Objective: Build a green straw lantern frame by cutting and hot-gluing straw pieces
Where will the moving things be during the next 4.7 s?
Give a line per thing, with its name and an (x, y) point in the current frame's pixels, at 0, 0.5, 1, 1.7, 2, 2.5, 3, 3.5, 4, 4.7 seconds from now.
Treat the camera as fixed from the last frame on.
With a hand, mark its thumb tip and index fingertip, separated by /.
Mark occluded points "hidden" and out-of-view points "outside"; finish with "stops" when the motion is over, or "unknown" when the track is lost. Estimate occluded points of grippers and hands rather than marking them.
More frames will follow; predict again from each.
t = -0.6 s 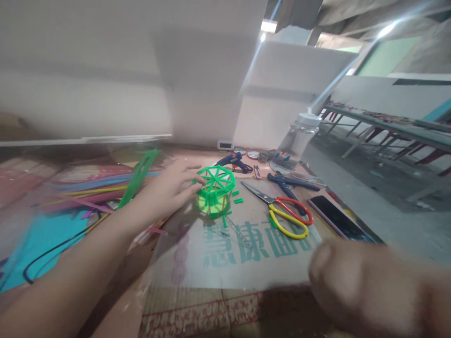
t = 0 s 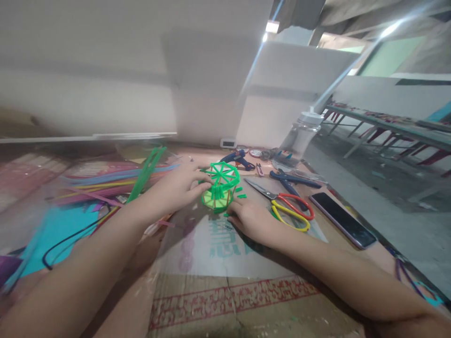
short green straw piece: (232, 204) (235, 194) (229, 193) (227, 192) (227, 192) (227, 192) (226, 192) (225, 192) (224, 193) (231, 193)
left hand: (210, 184)/(212, 186) (216, 181)/(214, 184) (221, 185)/(216, 193) (220, 184)/(216, 193) (221, 184)/(215, 191) (220, 183)/(219, 189) (222, 183)/(219, 189) (221, 184)/(218, 190) (222, 184)/(218, 192) (220, 180)/(223, 182)
right hand: (229, 218)/(229, 217) (237, 201)/(235, 196) (226, 194)/(229, 203) (223, 193)/(226, 202) (222, 194)/(226, 204) (221, 192)/(225, 205) (221, 194)/(225, 205) (220, 193)/(224, 204) (220, 196)/(222, 203) (227, 191)/(230, 208)

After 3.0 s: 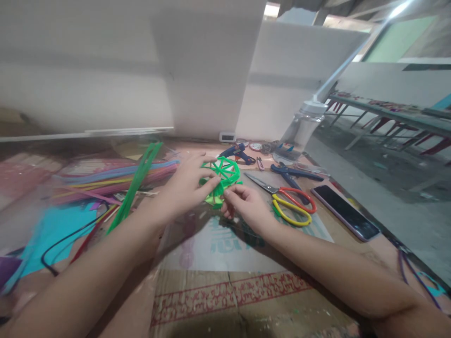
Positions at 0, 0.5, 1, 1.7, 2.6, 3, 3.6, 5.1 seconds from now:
left hand: (221, 179)/(219, 185) (220, 179)/(217, 185) (221, 179)/(217, 188) (218, 175)/(222, 177) (214, 185)/(213, 187) (214, 183)/(216, 184) (223, 182)/(223, 184) (212, 166)/(204, 180)
right hand: (220, 189)/(224, 200) (218, 189)/(224, 200) (219, 192)/(222, 198) (226, 186)/(229, 203) (241, 177)/(234, 178) (240, 180)/(242, 189) (230, 195)/(231, 200) (230, 194)/(231, 200)

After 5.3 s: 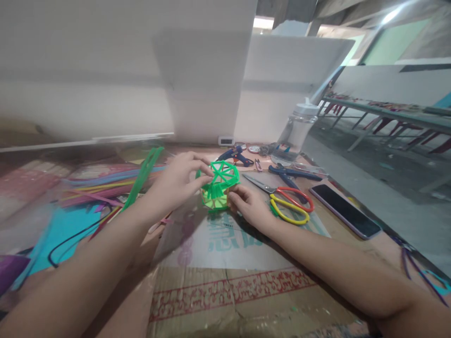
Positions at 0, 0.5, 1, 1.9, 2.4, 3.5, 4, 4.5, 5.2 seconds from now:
short green straw piece: (226, 191) (226, 191) (226, 192) (221, 191) (220, 192) (225, 189) (225, 189) (226, 188) (237, 186)
left hand: (211, 174)/(211, 177) (221, 185)/(218, 191) (219, 186)/(216, 192) (215, 177)/(215, 180) (219, 183)/(218, 189) (213, 173)/(217, 176) (216, 183)/(213, 186) (217, 183)/(213, 187) (210, 181)/(207, 188)
right hand: (227, 194)/(228, 199) (227, 194)/(229, 202) (227, 195)/(227, 201) (218, 193)/(220, 202) (215, 194)/(218, 202) (225, 190)/(226, 192) (223, 188)/(227, 201) (224, 186)/(227, 201) (241, 197)/(236, 196)

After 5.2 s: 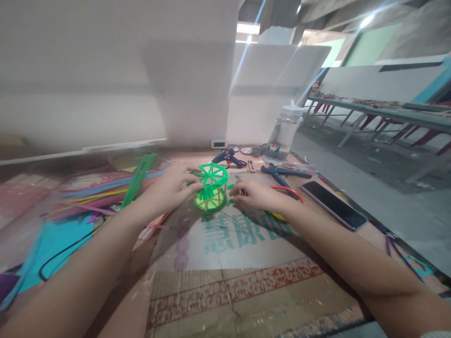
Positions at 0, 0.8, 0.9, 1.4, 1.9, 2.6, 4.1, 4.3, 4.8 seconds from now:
short green straw piece: (230, 188) (224, 191) (225, 192) (225, 193) (225, 189) (222, 195) (207, 233) stops
left hand: (203, 185)/(200, 192) (220, 191)/(224, 190) (220, 190)/(223, 190) (217, 189)/(218, 193) (219, 189)/(219, 191) (216, 189)/(215, 197) (205, 182)/(207, 184) (205, 182)/(206, 184) (204, 180)/(202, 187)
right hand: (234, 198)/(230, 197) (221, 191)/(226, 187) (220, 193)/(227, 189) (225, 185)/(228, 187) (229, 192)/(229, 196) (219, 196)/(225, 199) (213, 186)/(210, 188) (224, 163)/(226, 169) (242, 162)/(241, 157)

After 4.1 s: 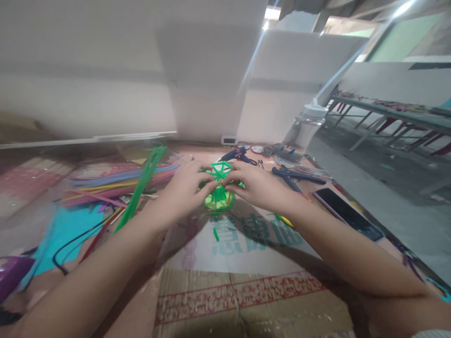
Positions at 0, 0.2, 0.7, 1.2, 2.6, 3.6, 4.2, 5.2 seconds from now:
blue hot glue gun: (235, 153) (235, 153) (235, 153) hidden (274, 159) (276, 166) (269, 177) (270, 178)
left hand: (218, 182)/(219, 184) (218, 182)/(217, 184) (216, 181)/(213, 186) (212, 177)/(211, 181) (217, 189)/(218, 164) (178, 152)/(174, 157) (208, 176)/(203, 176) (204, 172)/(203, 174)
right hand: (225, 187)/(221, 189) (240, 165)/(241, 171) (253, 162)/(253, 156) unknown

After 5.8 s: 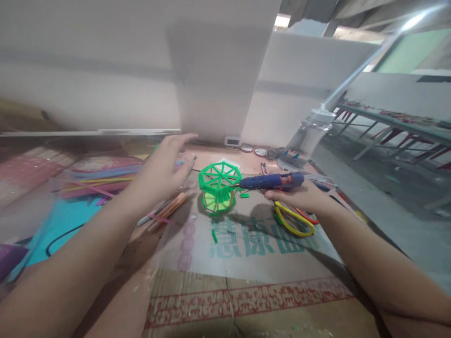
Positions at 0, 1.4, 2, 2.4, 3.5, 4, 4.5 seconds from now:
left hand: (195, 159)/(198, 143) (206, 185)/(210, 180) stops
right hand: (259, 195)/(266, 194) (255, 199)/(261, 195) (254, 198)/(263, 195) (254, 197)/(262, 194) (255, 200)/(263, 197) (254, 196)/(262, 194) (254, 194)/(257, 189)

